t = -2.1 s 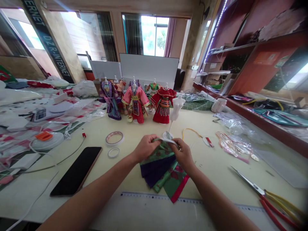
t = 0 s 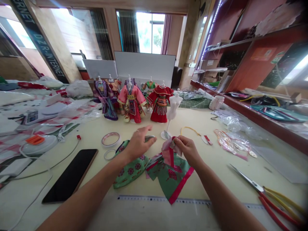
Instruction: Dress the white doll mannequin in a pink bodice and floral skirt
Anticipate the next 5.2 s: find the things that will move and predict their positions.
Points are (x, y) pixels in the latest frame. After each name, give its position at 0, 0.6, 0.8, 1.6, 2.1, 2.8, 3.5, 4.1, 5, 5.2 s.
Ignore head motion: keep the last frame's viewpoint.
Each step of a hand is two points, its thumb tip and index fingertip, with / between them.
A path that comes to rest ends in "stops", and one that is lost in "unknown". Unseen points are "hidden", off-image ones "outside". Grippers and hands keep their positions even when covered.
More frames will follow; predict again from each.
pink bodice fabric piece: (169, 153) (162, 152) (161, 153) (158, 151) (156, 155) (153, 150) (161, 152) (160, 156) (165, 154) (163, 158)
left hand: (156, 138)/(154, 127) (156, 145)/(157, 149) (159, 150)/(160, 145) (154, 147)/(156, 151) (157, 148)/(160, 153) (150, 144)/(151, 149) (154, 151)/(160, 150) (156, 153)/(162, 149) (157, 152)/(159, 150) (162, 153)/(162, 147)
right hand: (174, 138)/(177, 147) (167, 145)/(170, 148) (165, 148)/(166, 151) (167, 145)/(167, 145) (162, 151)/(161, 154) (176, 138)/(175, 136) (168, 144)/(169, 149) (164, 149)/(166, 154) (173, 143)/(174, 145) (167, 148)/(169, 150)

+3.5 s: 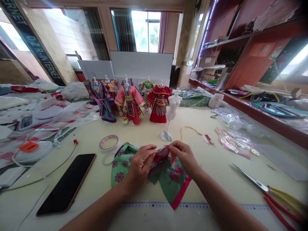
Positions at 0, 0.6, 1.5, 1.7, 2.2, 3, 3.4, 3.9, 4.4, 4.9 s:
pale pink fabric band with magenta edge: hidden hidden hidden hidden hidden hidden hidden hidden (170, 147) (180, 146)
pink bodice fabric piece: (162, 155) (161, 159) (166, 157) (164, 161) (150, 153) (154, 153) (169, 147) (161, 155) (150, 151) (141, 146)
left hand: (154, 154)/(160, 152) (156, 156)/(162, 151) (158, 156)/(159, 153) (163, 156)/(163, 149) (151, 148)/(150, 148) (152, 151)/(154, 144) (151, 149)/(154, 146) (160, 154)/(161, 158) (149, 148)/(150, 152) (140, 142)/(141, 144)
right hand: (168, 146)/(169, 151) (165, 152)/(166, 157) (173, 145)/(174, 148) (168, 150)/(169, 153) (175, 142)/(174, 140) (168, 151)/(168, 154) (172, 142)/(173, 148) (166, 149)/(168, 156) (171, 148)/(170, 150) (181, 140)/(179, 140)

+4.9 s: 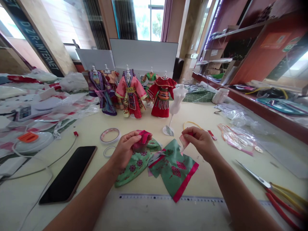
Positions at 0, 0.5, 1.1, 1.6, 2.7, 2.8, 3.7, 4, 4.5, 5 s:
pale pink fabric band with magenta edge: (184, 141) (172, 177) stops
pink bodice fabric piece: (143, 139) (146, 138) (160, 153) (176, 147) (143, 144) (143, 145) (149, 144) (146, 145) (141, 143) (136, 144)
magenta ribbon strip: hidden hidden (163, 154) (178, 146) (147, 142) (147, 143) (152, 142) (152, 144) (157, 150) (160, 155)
left hand: (143, 136)/(144, 138) (145, 141)/(143, 144) (158, 160)/(154, 164) (157, 143)/(164, 148) (142, 135)/(148, 132) (141, 135)/(148, 132) (155, 145)/(155, 132) (151, 142)/(152, 132) (141, 135)/(143, 128) (135, 134)/(132, 123)
right hand: (184, 135)/(183, 135) (180, 162)/(165, 152) (168, 142)/(164, 151) (176, 145)/(174, 147) (167, 153)/(163, 154) (168, 149)/(165, 150) (163, 158)/(161, 158) (163, 155)/(163, 157) (171, 152)/(172, 153) (177, 158)/(178, 161)

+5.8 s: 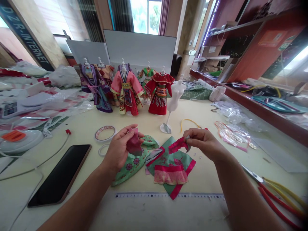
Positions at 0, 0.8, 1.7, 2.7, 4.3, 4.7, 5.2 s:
green doll jacket with pink trim: (172, 162) (172, 162) (167, 160) (180, 143) (178, 146) (175, 147) (175, 147)
pink bodice fabric piece: (134, 143) (139, 149) (128, 147) (126, 143) (146, 156) (146, 152) (146, 152)
magenta ribbon strip: (178, 145) (146, 145) (133, 144) (130, 141) (150, 156) (151, 151) (151, 151)
small grey-green fabric tab: (188, 145) (171, 155) hidden hidden (171, 156) (169, 164) (164, 183)
left hand: (137, 130)/(137, 125) (147, 138)/(152, 137) (137, 134)/(136, 136) (136, 132)/(135, 133) (151, 144)/(152, 133) (166, 161)/(167, 156) (161, 172)/(160, 175)
right hand: (186, 141)/(185, 142) (170, 150)/(167, 152) (178, 152)/(175, 155) (194, 134)/(187, 134) (182, 134)/(180, 135) (165, 157)/(165, 154) (175, 183)/(170, 172)

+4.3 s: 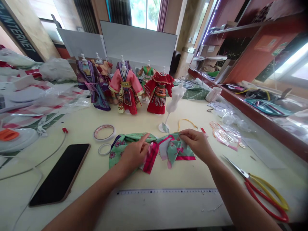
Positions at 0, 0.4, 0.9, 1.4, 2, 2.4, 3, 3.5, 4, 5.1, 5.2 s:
green floral skirt with purple panel: (123, 149) (123, 149) (123, 149) (123, 149) (127, 156) (121, 138) (150, 123) (135, 139) (140, 124) (136, 102) (136, 100)
pink bodice fabric piece: (148, 157) (146, 165) stops
small grey-green fabric tab: (170, 156) (168, 163) (163, 181) (158, 178) stops
left hand: (151, 144)/(151, 134) (166, 161)/(166, 156) (160, 171)/(159, 174) (156, 166)/(155, 168) (119, 140)/(121, 137) (126, 129)/(126, 129) (129, 125)/(131, 128) (112, 110)/(116, 113) (127, 115)/(128, 114) unknown
right hand: (181, 135)/(179, 136) (165, 157)/(165, 154) (173, 180)/(169, 170) (169, 158)/(169, 159) (150, 132)/(149, 133) (159, 90)/(159, 93) (199, 82)/(199, 83) (181, 123)/(180, 123) (200, 98)/(199, 99) (169, 155)/(174, 147) (170, 156)/(173, 149)

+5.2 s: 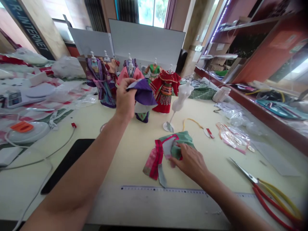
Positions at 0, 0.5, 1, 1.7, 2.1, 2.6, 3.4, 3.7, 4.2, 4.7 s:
green floral skirt with purple panel: (143, 98) (152, 124) (149, 124) (152, 132) stops
green doll jacket with pink trim: (175, 144) (176, 145) (179, 144) (191, 135) (203, 127) (183, 133) (165, 142) (165, 135) (168, 140) (165, 136)
left hand: (138, 85)/(136, 82) (137, 123)/(141, 118) (137, 127)/(138, 115) (179, 143)/(175, 127) (178, 115)/(177, 118) (167, 111)/(163, 124) (158, 125)/(155, 130) (157, 115)/(153, 125) (160, 148)/(153, 148) (156, 139)/(151, 146)
right hand: (174, 155)/(177, 149) (181, 151)/(183, 152) (191, 144)/(188, 146) (209, 118)/(207, 120) (227, 108)/(226, 108) (210, 118)/(207, 119) (187, 131)/(183, 130) (188, 124)/(186, 121) (190, 148)/(181, 149) (166, 148)/(168, 145)

